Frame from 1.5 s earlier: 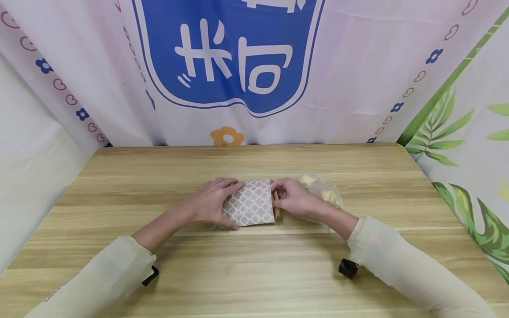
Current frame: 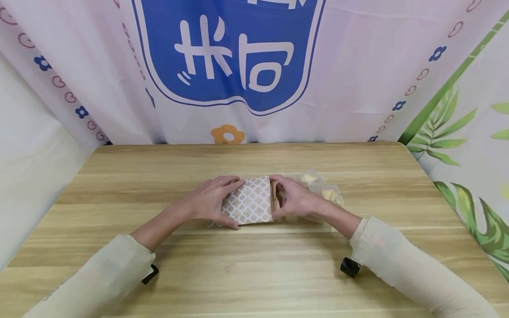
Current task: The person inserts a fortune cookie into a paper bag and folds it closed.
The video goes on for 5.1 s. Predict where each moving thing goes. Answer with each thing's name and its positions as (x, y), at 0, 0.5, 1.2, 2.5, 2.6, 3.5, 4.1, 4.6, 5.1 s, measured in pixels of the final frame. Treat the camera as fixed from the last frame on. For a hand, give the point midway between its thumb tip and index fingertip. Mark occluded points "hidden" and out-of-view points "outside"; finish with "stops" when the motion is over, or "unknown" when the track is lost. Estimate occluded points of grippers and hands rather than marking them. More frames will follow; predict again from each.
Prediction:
right hand: (263, 197) (262, 197) (263, 197) (263, 194) (263, 194) (279, 182) (292, 177) (296, 172) (298, 173)

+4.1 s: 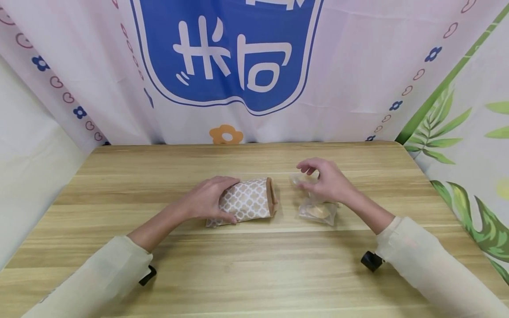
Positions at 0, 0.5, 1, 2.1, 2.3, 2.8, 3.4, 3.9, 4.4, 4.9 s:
wrapped fortune cookie: (303, 180) (303, 180) (305, 178) (302, 176) (299, 173) (291, 173) (288, 177) (290, 181) (290, 186) (288, 192)
right hand: (291, 177) (294, 171) (297, 172) (295, 174) (293, 172) (287, 173) (285, 178) (287, 182) (288, 187) (285, 192)

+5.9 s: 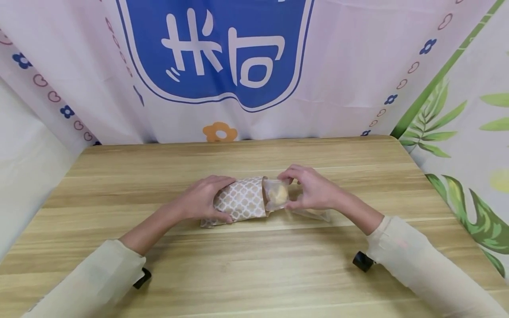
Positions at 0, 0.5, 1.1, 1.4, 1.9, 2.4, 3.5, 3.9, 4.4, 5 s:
wrapped fortune cookie: (278, 193) (275, 192) (273, 193) (274, 192) (272, 193) (270, 193) (267, 195) hidden hidden hidden
right hand: (275, 192) (272, 191) (269, 191) (269, 191) (266, 192) (265, 194) (263, 192) (258, 194) (257, 195) (257, 199)

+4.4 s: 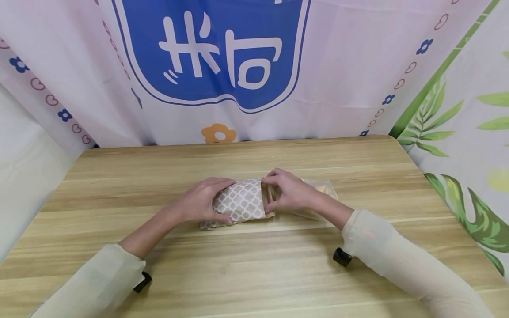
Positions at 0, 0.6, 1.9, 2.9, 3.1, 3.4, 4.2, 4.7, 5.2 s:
right hand: (256, 196) (256, 201) (272, 189) (300, 178) (305, 180) (308, 181) (313, 175) (326, 179) (324, 189)

